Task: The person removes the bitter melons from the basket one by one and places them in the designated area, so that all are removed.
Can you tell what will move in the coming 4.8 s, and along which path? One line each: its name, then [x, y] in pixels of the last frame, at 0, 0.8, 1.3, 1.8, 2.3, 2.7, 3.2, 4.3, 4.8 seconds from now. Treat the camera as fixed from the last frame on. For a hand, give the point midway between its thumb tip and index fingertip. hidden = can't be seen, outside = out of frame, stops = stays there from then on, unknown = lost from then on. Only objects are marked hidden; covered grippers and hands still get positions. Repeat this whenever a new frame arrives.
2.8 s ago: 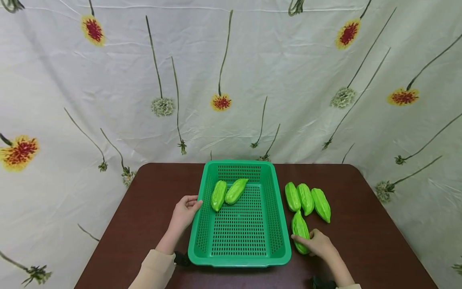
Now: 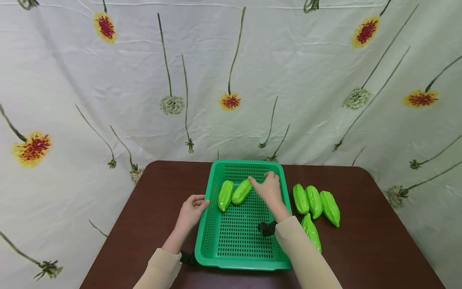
green bitter melon: [242, 192] [242, 192] [243, 190] [243, 190] [244, 189] [249, 185] [266, 178] [332, 193] [333, 216]
right hand: [248, 176] [239, 184] [235, 188] [236, 189] [240, 186] [244, 182] [259, 177] [320, 192] [323, 215]

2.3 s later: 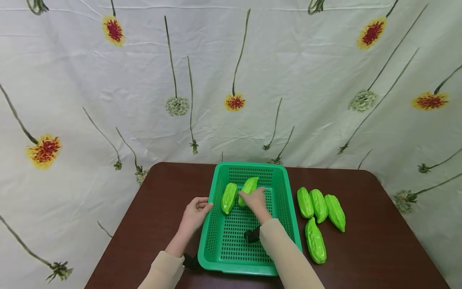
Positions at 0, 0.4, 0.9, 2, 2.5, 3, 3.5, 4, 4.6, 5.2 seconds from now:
green bitter melon: [248, 191] [253, 187] [270, 180] [336, 195] [338, 219] [335, 235] [334, 242] [332, 241] stops
right hand: [244, 188] [248, 184] [263, 178] [325, 195] [328, 219] [326, 234] [323, 241] [322, 239] [326, 220] [307, 187]

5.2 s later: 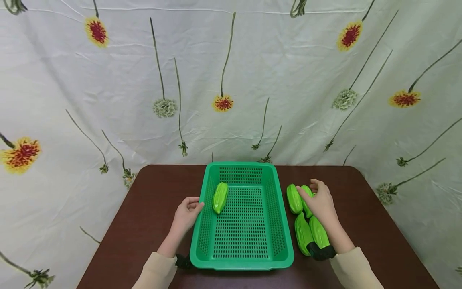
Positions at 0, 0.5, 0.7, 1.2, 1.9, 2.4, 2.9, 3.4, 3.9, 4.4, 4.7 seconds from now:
right hand: [296, 183] [271, 172] [260, 170] [237, 168] [217, 179] [214, 187] [212, 192] [212, 198] [212, 199] [212, 198] [212, 194]

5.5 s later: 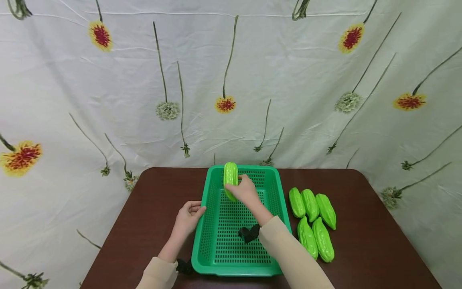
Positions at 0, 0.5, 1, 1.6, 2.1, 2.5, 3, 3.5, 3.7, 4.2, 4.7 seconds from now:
green bitter melon: [231, 181] [245, 175] [270, 171] [294, 174] [317, 185] [331, 198] [338, 219] [339, 235] [340, 240] [340, 244] [340, 244]
right hand: [223, 181] [237, 174] [263, 170] [287, 172] [310, 182] [324, 195] [330, 216] [331, 231] [331, 237] [332, 242] [330, 241]

